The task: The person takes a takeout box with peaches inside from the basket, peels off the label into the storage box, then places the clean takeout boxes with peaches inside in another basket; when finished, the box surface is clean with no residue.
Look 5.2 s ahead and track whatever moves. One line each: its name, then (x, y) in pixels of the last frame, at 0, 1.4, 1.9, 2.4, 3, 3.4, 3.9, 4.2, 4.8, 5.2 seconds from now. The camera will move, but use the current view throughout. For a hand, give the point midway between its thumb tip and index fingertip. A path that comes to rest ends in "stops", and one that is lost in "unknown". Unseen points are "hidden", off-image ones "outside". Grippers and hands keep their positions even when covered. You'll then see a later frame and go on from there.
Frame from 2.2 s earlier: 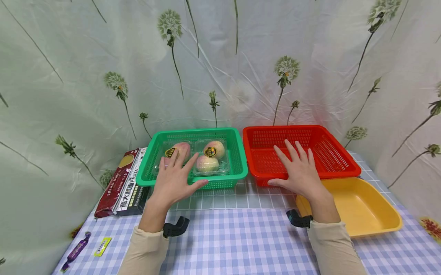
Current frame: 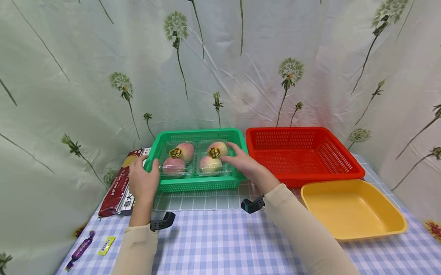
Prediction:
clear plastic box of peaches: (214, 158) (213, 157) (213, 156) (215, 151) (213, 153) (222, 171) (238, 202) (241, 214) (246, 213) (248, 211)
black and gold label: (214, 153) (208, 152) (207, 151) (213, 143) (218, 143) (228, 160) (241, 194) (243, 206) (248, 207) (250, 204)
left hand: (147, 157) (151, 160) (150, 160) (151, 160) (150, 160) (151, 160) (149, 160) (146, 161) (151, 151) (207, 182)
right hand: (221, 150) (215, 154) (212, 152) (222, 146) (232, 150) (244, 163) (256, 184) (256, 194) (256, 191) (258, 187)

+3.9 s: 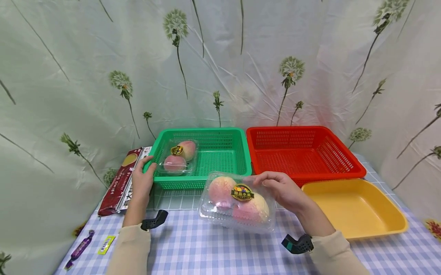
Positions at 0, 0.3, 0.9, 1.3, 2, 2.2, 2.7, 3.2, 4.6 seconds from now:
clear plastic box of peaches: (238, 202) (242, 214) (247, 213) (249, 211) (248, 211) (247, 211) stops
black and gold label: (242, 193) (243, 205) (249, 206) (250, 203) (250, 203) (250, 204) (247, 201) (247, 201) (259, 175)
left hand: (149, 159) (145, 160) (150, 150) (207, 181) (230, 206) (231, 205) (228, 202) stops
right hand: (256, 184) (257, 194) (257, 191) (259, 186) (255, 193) (253, 194) (251, 193) (247, 199) (258, 169)

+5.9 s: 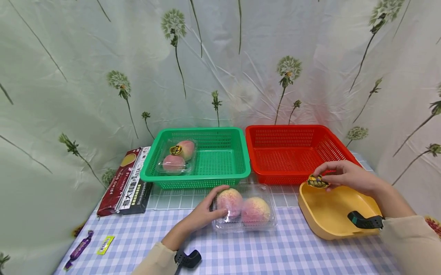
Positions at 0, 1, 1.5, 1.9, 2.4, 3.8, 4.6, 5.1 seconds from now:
clear plastic box of peaches: (244, 209) (244, 208) (245, 209) (246, 207) (246, 213) (273, 166) (290, 152) (292, 157)
black and gold label: (318, 182) (317, 203) stops
left hand: (227, 199) (227, 198) (226, 194) (227, 192) (225, 194) (248, 152) (274, 142) (280, 152)
right hand: (317, 179) (318, 201) (314, 196) (303, 186) (318, 151) (352, 161) stops

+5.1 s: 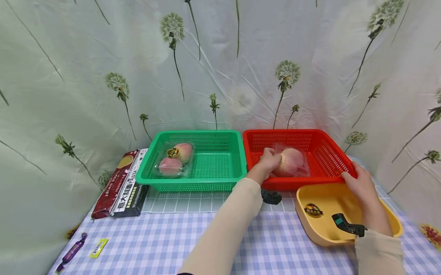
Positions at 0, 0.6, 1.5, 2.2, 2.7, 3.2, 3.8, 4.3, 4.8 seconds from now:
clear plastic box of peaches: (289, 161) (300, 163) stops
left hand: (277, 156) (288, 167) (284, 164) (264, 179) (220, 169) (193, 164) (156, 159) (141, 163) (144, 164)
right hand: (350, 167) (349, 167) (349, 167) (349, 167) (341, 164) (302, 150) (245, 146) (209, 153) (188, 159)

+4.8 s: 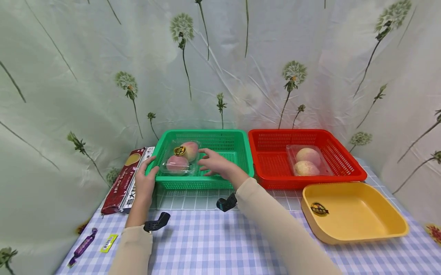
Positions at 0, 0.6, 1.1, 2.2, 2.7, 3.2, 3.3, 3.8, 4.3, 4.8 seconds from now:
clear plastic box of peaches: (182, 158) (184, 158) (195, 160) (208, 148) (219, 156) (236, 187) (239, 193) (248, 213) stops
black and gold label: (179, 151) (180, 151) (190, 156) (204, 140) (219, 150) (238, 183) (241, 189) (249, 210) (249, 213) (249, 206)
left hand: (152, 162) (151, 161) (151, 161) (151, 161) (146, 161) (175, 152) (188, 156) (223, 181) (232, 202) (230, 202)
right hand: (195, 157) (195, 156) (207, 159) (223, 143) (239, 147) (251, 168) (252, 172) (254, 186) (252, 190) (253, 191)

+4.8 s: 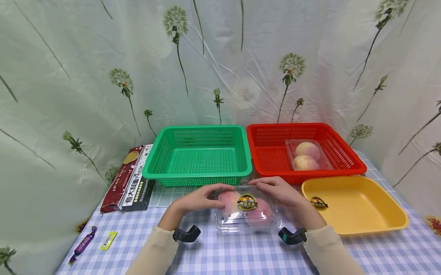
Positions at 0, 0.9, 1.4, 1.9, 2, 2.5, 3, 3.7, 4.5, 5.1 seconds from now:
black and gold label: (247, 202) (247, 203) (247, 203) (249, 203) (252, 198) (289, 180) (324, 182) (336, 200) stops
left hand: (228, 199) (228, 198) (228, 198) (228, 199) (228, 199) (228, 200) (227, 199) (228, 199) (227, 195) (232, 190)
right hand: (251, 187) (245, 200) (245, 199) (247, 196) (252, 191) (290, 176) (325, 177) (338, 196) (349, 180) (357, 161)

